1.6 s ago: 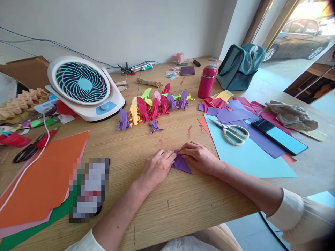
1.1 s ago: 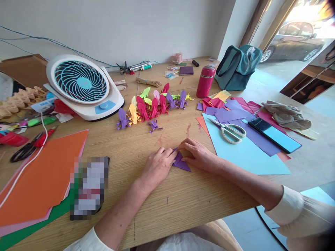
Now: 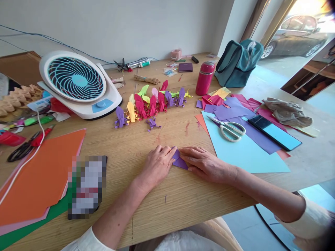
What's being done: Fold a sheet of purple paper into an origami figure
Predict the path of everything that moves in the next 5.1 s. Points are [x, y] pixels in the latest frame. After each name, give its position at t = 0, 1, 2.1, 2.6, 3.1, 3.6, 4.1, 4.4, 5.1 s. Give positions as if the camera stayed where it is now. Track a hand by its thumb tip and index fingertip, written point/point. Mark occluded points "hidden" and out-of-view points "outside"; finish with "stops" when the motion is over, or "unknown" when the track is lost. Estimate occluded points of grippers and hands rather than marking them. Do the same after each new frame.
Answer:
folded purple origami paper: [178, 160] [178, 160] [175, 158] [175, 158] [175, 158] [175, 158] [174, 161] [175, 162] [180, 167]
left hand: [175, 159]/[177, 148] [174, 159]/[177, 149] [178, 161]/[177, 150] [177, 162]/[177, 149] [175, 158]/[176, 147] [158, 144]/[163, 144] [162, 150]/[165, 151] [169, 158]/[168, 155] [176, 168]/[178, 158]
right hand: [189, 169]/[178, 158] [202, 180]/[189, 178] [181, 141]/[177, 144] [181, 141]/[177, 145] [181, 141]/[177, 145] [182, 142]/[175, 142] [173, 151]/[165, 154] [176, 157]/[170, 157] [187, 157]/[183, 162]

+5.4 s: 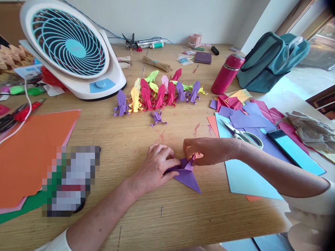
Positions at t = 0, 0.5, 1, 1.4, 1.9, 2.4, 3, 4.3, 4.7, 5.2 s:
left hand: [179, 172]/[181, 165] [184, 169]/[181, 168] [183, 173]/[181, 167] [180, 172]/[179, 168] [165, 167]/[166, 168] [162, 166]/[161, 168] [159, 164]/[159, 168] [156, 163]/[157, 167] [157, 163]/[158, 167] [157, 176]/[165, 168]
right hand: [196, 162]/[190, 166] [193, 164]/[190, 165] [194, 166]/[191, 164] [181, 175]/[187, 173] [179, 170]/[186, 171] [179, 166]/[188, 170] [179, 162]/[184, 166] [180, 159]/[183, 163] stops

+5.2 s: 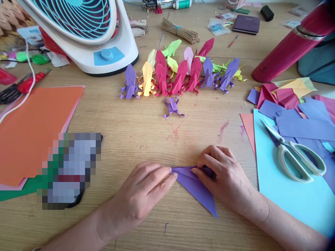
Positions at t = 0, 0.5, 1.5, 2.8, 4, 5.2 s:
left hand: [165, 186]/[177, 176] [168, 203]/[179, 186] [170, 201]/[179, 186] [170, 203]/[179, 185] [173, 201]/[180, 178] [192, 212]/[188, 177]

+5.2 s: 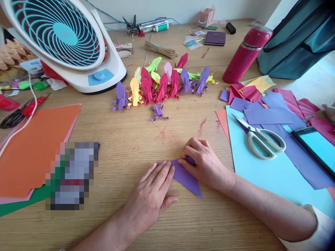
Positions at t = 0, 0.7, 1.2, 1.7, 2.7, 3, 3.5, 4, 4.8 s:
left hand: [179, 197]/[175, 169] [178, 198]/[179, 171] [176, 195]/[179, 171] [180, 197]/[181, 172] [185, 199]/[184, 171] [185, 197]/[183, 170] [174, 180]/[182, 169] [162, 180]/[169, 168] [160, 164]/[166, 159]
right hand: [181, 158]/[184, 161] [190, 155]/[191, 156] [196, 184]/[185, 174] [196, 185]/[189, 178] [200, 184]/[193, 175] [201, 184]/[193, 176] [199, 182]/[194, 178] [200, 180]/[195, 177] [200, 178]/[197, 178]

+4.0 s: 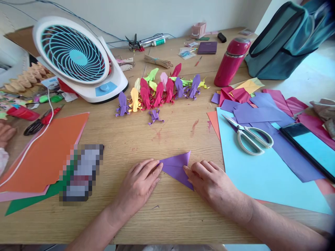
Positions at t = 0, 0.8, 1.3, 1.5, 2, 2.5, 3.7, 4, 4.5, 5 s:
folded purple origami paper: [178, 168] [177, 167] [177, 168] [178, 168] [177, 167] [181, 170] [183, 161] [176, 158] [172, 158] [172, 159]
left hand: [157, 176]/[163, 165] [155, 161]/[161, 158] [164, 163]/[167, 135] [161, 163]/[164, 135] [153, 161]/[161, 131] [178, 165]/[177, 133] [187, 163]/[185, 157] [182, 160]/[178, 158] [175, 153]/[170, 157] [176, 154]/[171, 159]
right hand: [191, 176]/[188, 174] [192, 174]/[190, 175] [191, 174]/[188, 173] [191, 175]/[188, 173] [191, 174]/[188, 174] [192, 174]/[189, 174] [190, 164]/[190, 162] [178, 157]/[183, 160] [176, 156]/[180, 161] [175, 157]/[181, 161]

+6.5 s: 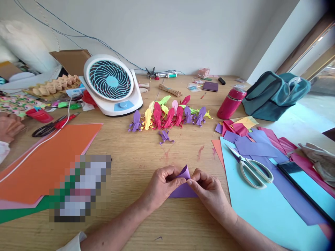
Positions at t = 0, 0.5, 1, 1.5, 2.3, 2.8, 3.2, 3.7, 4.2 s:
folded purple origami paper: [184, 184] [184, 187] [186, 190] [189, 198] [183, 185] [180, 189] [177, 195] [175, 198] [174, 201]
left hand: [188, 179]/[177, 186] [189, 181]/[176, 188] [190, 182]/[175, 190] [190, 189]/[177, 193] [185, 177]/[178, 185] [186, 181]/[177, 186] [184, 186]/[175, 188] [186, 191]/[180, 194] [184, 182]/[178, 186]
right hand: [186, 183]/[192, 188] [186, 184]/[192, 188] [187, 184]/[192, 187] [192, 178]/[195, 184] [184, 185]/[192, 191] [183, 188]/[192, 196] [181, 193]/[190, 201] [180, 195]/[192, 202] [181, 196]/[190, 201]

